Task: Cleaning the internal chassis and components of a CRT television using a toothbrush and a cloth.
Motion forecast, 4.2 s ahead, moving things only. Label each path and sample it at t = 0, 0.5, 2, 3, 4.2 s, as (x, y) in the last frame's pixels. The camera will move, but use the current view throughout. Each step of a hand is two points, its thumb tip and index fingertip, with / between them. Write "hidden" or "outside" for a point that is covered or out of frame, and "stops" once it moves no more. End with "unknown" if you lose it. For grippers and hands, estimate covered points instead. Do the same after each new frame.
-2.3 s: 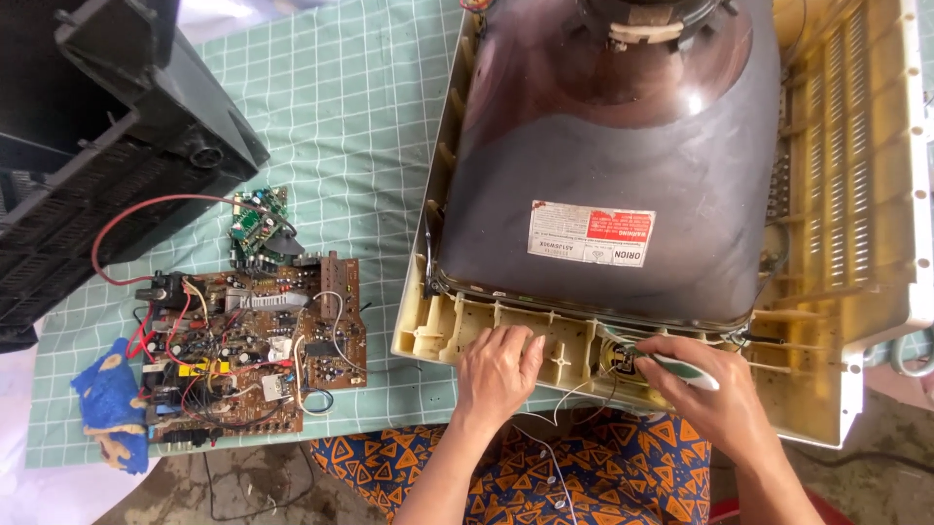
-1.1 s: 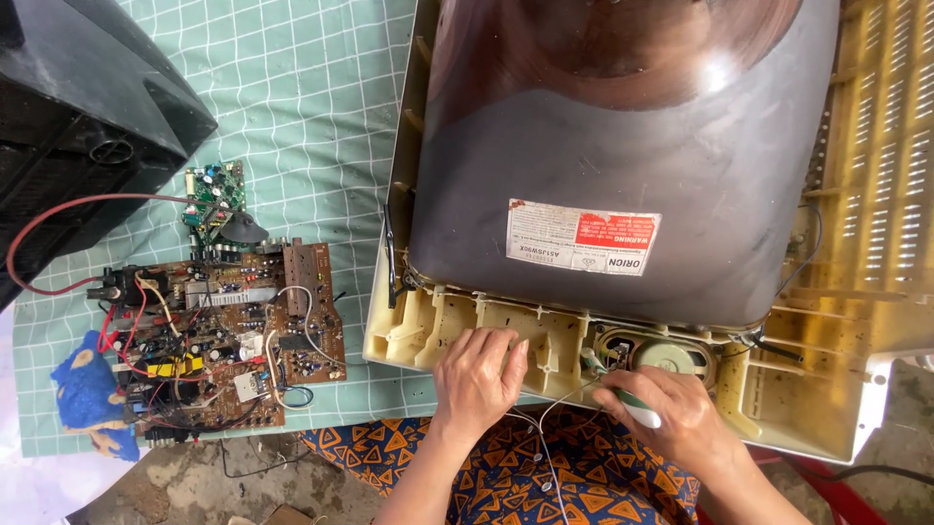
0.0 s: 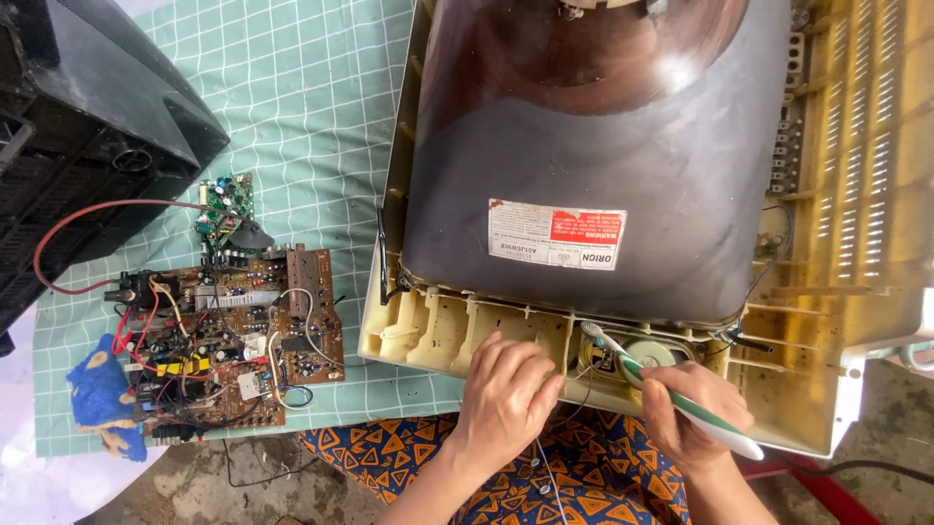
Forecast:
green and white toothbrush: (664, 389) (622, 403) (415, 348) (444, 346) (476, 345)
small red-handled screwdriver: hidden hidden outside outside (572, 372)
left hand: (561, 375)/(549, 365) (553, 412)/(546, 401) (411, 335)/(436, 339) (447, 341)/(464, 343) (479, 342)/(472, 353)
right hand: (653, 374)/(645, 377) (611, 423)/(609, 408) outside outside (581, 373)/(586, 363)

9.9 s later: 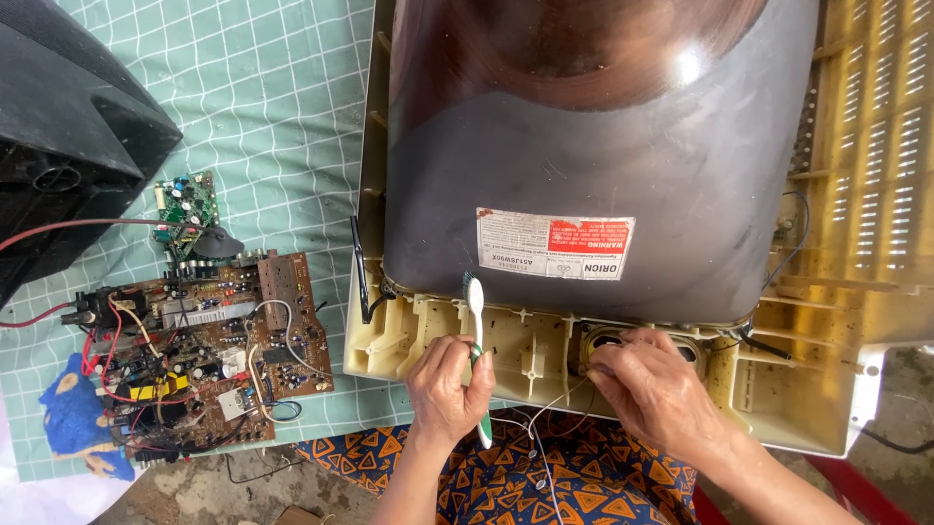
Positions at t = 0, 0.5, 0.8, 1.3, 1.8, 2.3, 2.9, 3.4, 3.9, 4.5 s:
small red-handled screwdriver: (588, 376) (587, 377) (589, 374) (586, 376) (608, 367) (626, 354) (587, 369) (584, 375) stops
right hand: (594, 373)/(597, 364) (592, 375)/(595, 365) (596, 374)/(598, 359) (590, 376)/(593, 360) (622, 363)/(614, 355) (652, 356)/(647, 345) (586, 368)/(593, 360) stops

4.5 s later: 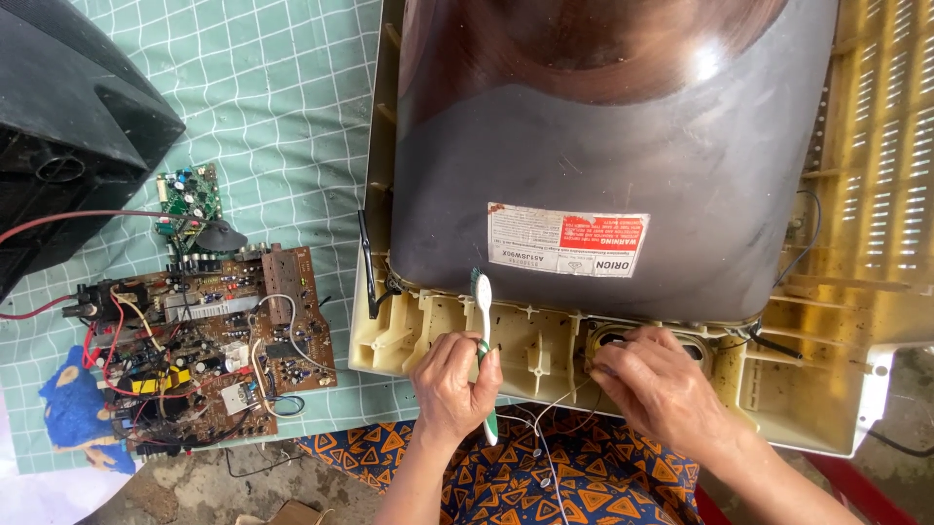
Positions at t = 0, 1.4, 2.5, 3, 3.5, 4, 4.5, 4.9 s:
small red-handled screwdriver: (591, 376) (612, 388) (614, 401) (613, 406) (614, 400) (612, 398) (604, 389) (608, 385)
right hand: (595, 373)/(599, 365) (632, 390)/(628, 393) (619, 413)/(625, 404) (614, 420)/(622, 416) (616, 409)/(622, 403) (608, 415)/(615, 404) (609, 407)/(609, 392) (621, 400)/(614, 383)

